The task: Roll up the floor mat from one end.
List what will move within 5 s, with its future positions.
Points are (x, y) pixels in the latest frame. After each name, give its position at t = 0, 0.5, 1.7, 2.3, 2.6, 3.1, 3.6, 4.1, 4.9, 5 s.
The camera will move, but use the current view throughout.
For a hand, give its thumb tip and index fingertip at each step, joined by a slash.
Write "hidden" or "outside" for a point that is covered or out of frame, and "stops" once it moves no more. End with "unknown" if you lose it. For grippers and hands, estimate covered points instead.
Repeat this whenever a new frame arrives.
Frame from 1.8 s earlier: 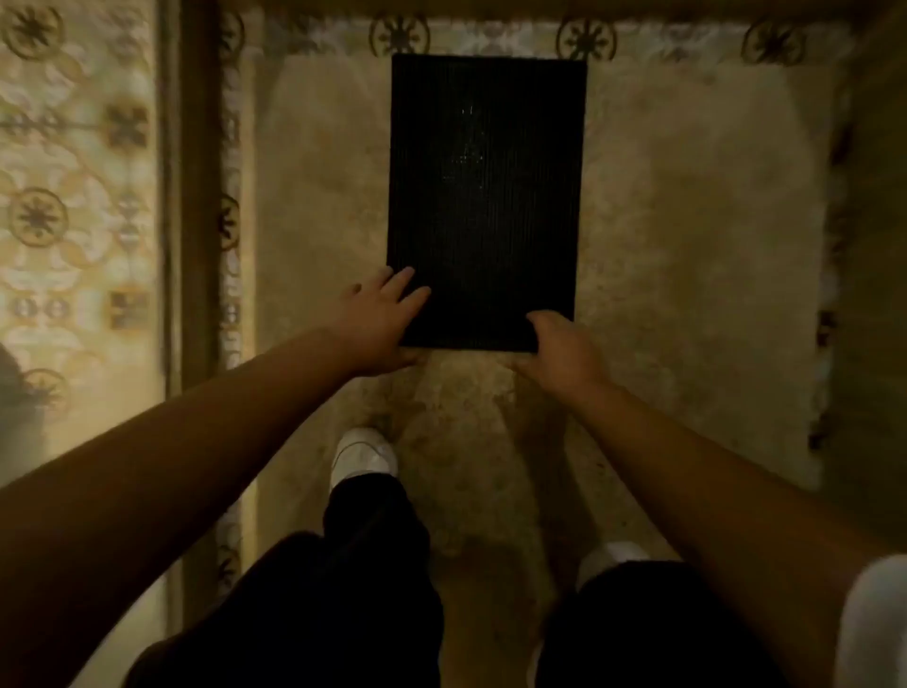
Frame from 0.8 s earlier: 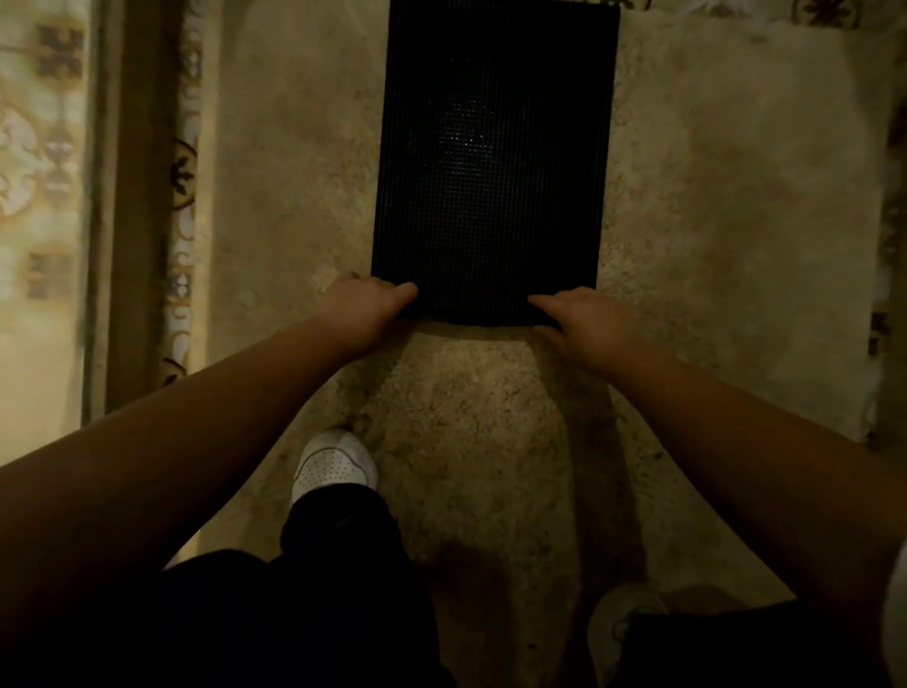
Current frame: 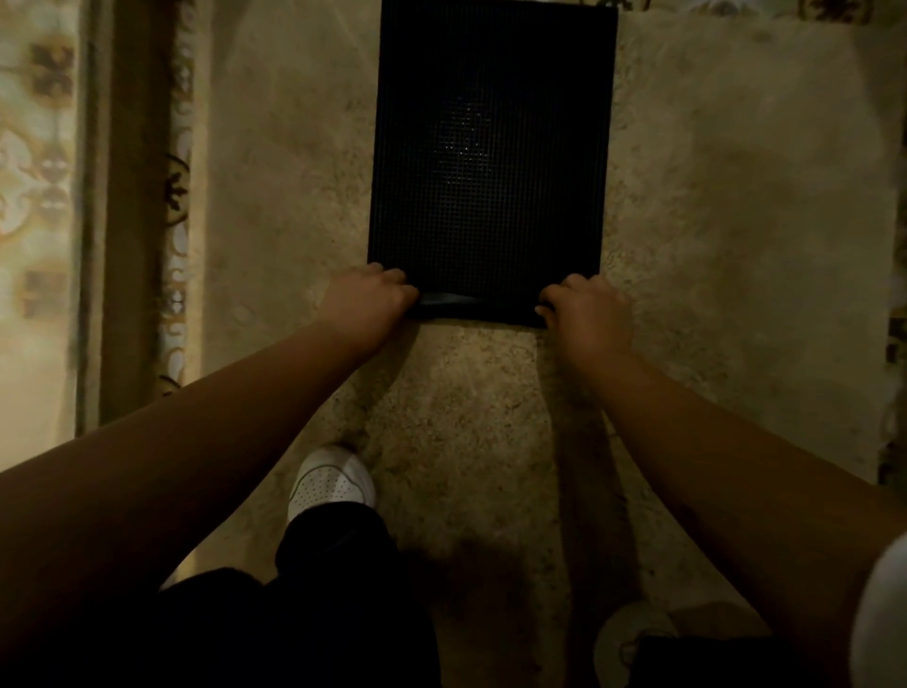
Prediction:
black rubber floor mat: (492, 160) (490, 161) (490, 162) (490, 165) (491, 163) (495, 188) (494, 184) (495, 177) (484, 196) (483, 194)
left hand: (397, 308)/(409, 296) (393, 319)/(398, 308) (398, 301)/(424, 270) (397, 309)/(418, 280) (399, 331)/(410, 301) (402, 316)/(416, 297) (405, 298)/(418, 276) (396, 301)/(407, 285) (411, 303)/(421, 282) (407, 306)/(418, 287)
right hand: (542, 305)/(546, 301) (562, 333)/(547, 303) (559, 298)/(546, 278) (558, 344)/(553, 303) (570, 319)/(546, 295) (549, 332)/(537, 308) (559, 317)/(553, 308) (571, 318)/(559, 307) (563, 298)/(556, 283) (563, 292)/(554, 281)

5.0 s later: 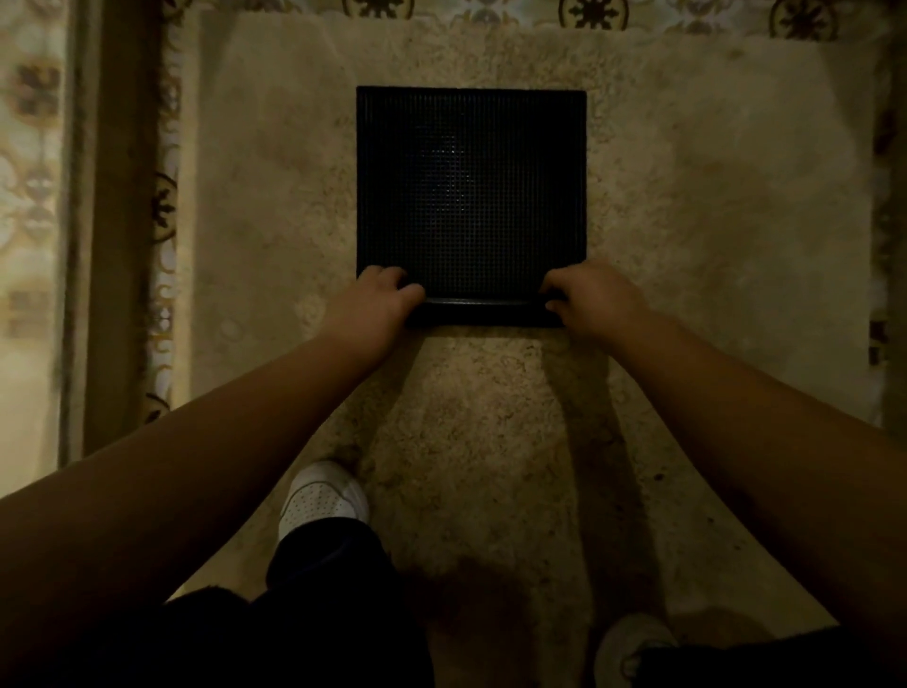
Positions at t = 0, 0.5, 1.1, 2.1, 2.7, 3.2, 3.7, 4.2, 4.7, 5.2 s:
black rubber floor mat: (471, 207) (471, 203) (468, 222) (472, 212) (473, 205) (465, 252) (471, 253) (471, 249) stops
left hand: (397, 318)/(408, 299) (393, 313)/(410, 264) (386, 328)/(399, 288) (402, 290)/(411, 254) (405, 272)/(416, 225) (407, 329)/(408, 276) (410, 301)/(414, 258) (412, 295)/(406, 257) (404, 294)/(406, 248) (401, 283)/(401, 234)
right hand: (551, 302)/(543, 292) (547, 325)/(546, 279) (539, 325)/(540, 290) (539, 302)/(537, 263) (559, 284)/(548, 243) (541, 326)/(542, 286) (538, 322)/(545, 264) (549, 318)/(547, 277) (545, 304)/(546, 255) (546, 299)/(543, 251)

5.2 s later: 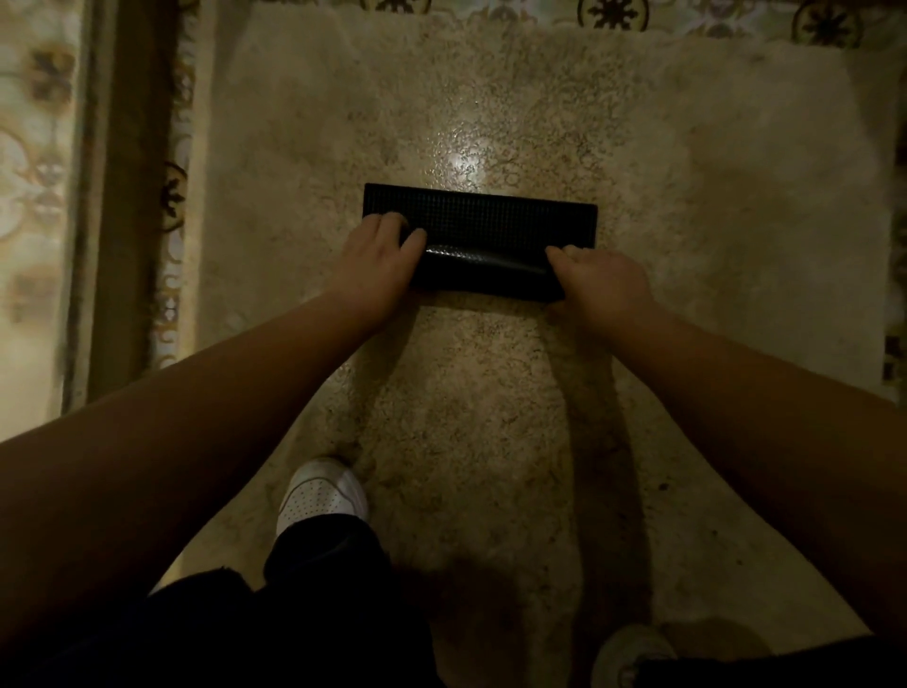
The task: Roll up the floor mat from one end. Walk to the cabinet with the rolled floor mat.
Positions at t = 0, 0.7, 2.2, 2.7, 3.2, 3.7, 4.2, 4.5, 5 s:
black rubber floor mat: (480, 244) (479, 277) (483, 239) (473, 270) (449, 239) hidden hidden hidden hidden
left hand: (409, 281)/(411, 231) (419, 306)/(413, 264) (388, 247)/(407, 192) (371, 290)/(371, 230) (322, 232)/(312, 185) unknown
right hand: (555, 302)/(554, 253) (544, 329)/(549, 261) (585, 273)/(583, 211) (579, 299)/(569, 236) (566, 239)/(569, 186) unknown

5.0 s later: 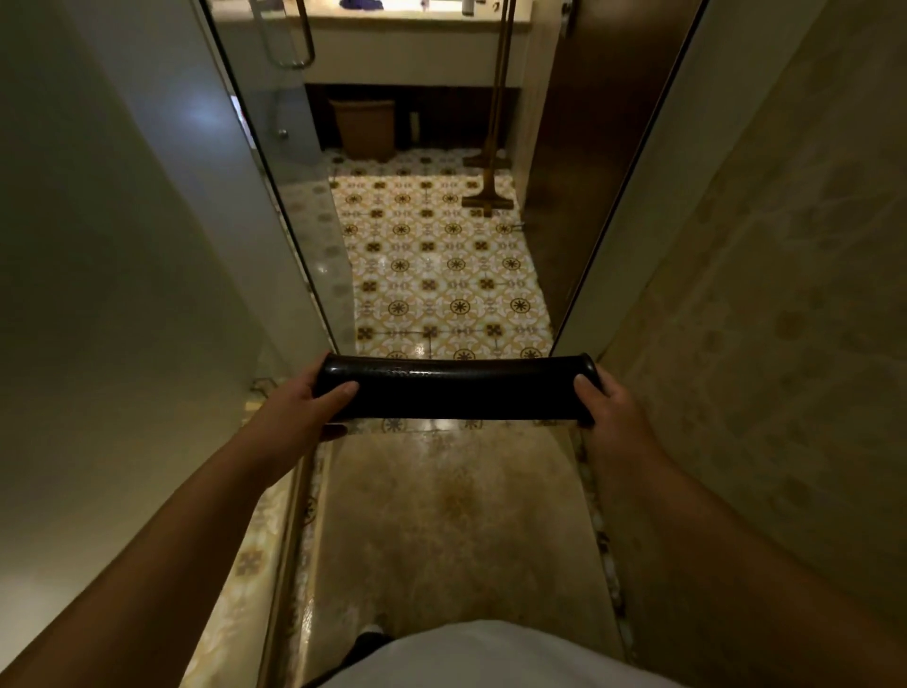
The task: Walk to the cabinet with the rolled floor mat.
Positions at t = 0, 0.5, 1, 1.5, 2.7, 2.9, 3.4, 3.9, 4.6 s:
black rubber floor mat: (458, 389) (493, 373) (453, 303) (423, 234) (428, 109) (420, 88) (411, 71) (383, 51) (304, 36)
left hand: (356, 386)/(358, 358) (388, 379)/(386, 345) (363, 307)/(350, 276) (346, 232)/(336, 210) (382, 105)/(372, 95) (376, 83)/(366, 75) (373, 67)/(361, 62) (352, 51)/(335, 48) (282, 40)/(263, 41)
right hand: (570, 372)/(558, 358) (602, 376)/(606, 342) (542, 304)/(551, 274) (497, 238)/(509, 218) (471, 108)/(478, 102) (462, 87)/(469, 82) (447, 68)/(450, 66) (413, 47)/(413, 40) (328, 31)/(321, 24)

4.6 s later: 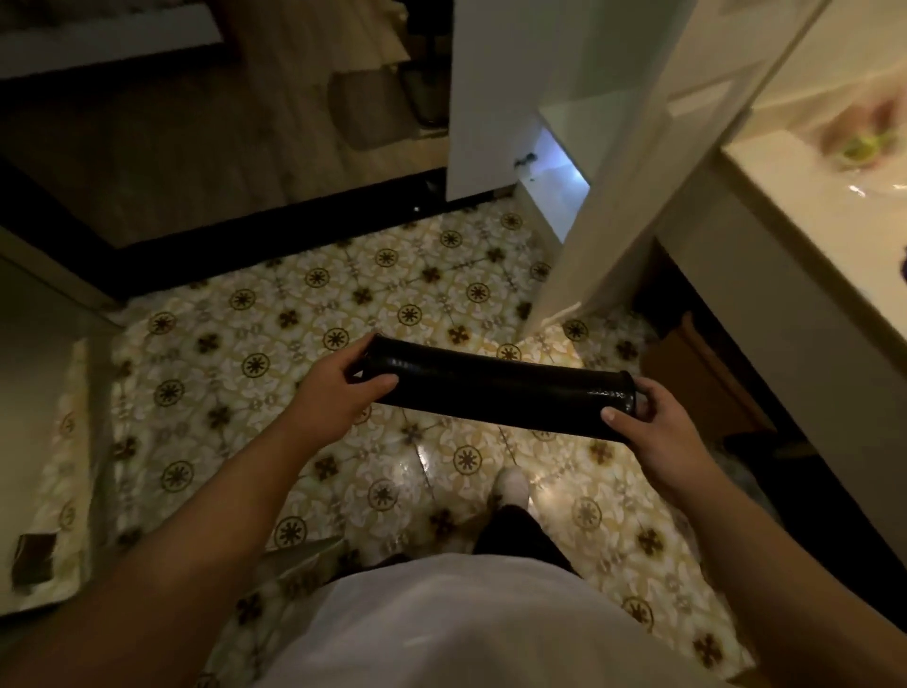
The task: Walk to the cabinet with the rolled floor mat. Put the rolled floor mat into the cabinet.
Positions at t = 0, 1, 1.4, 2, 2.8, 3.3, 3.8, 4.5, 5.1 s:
black rubber floor mat: (499, 390) (423, 119) (466, 78) (548, 58) (553, 136) (546, 205) (550, 200) (555, 184) (553, 173)
left hand: (392, 377)/(376, 330) (353, 120)/(352, 92) (409, 53)/(398, 43) (510, 20)/(511, 16) (531, 111)/(547, 102) (529, 182)/(535, 177) (529, 183)/(532, 176) (530, 183)/(524, 176) (531, 185)/(524, 180)
right hand: (601, 415)/(614, 383) (490, 111)/(491, 112) (519, 82)/(526, 89) (587, 88)/(605, 84) (568, 164)/(585, 161) (562, 224)/(573, 225) (571, 217)/(581, 222) (546, 190)/(559, 193) (542, 182)/(554, 185)

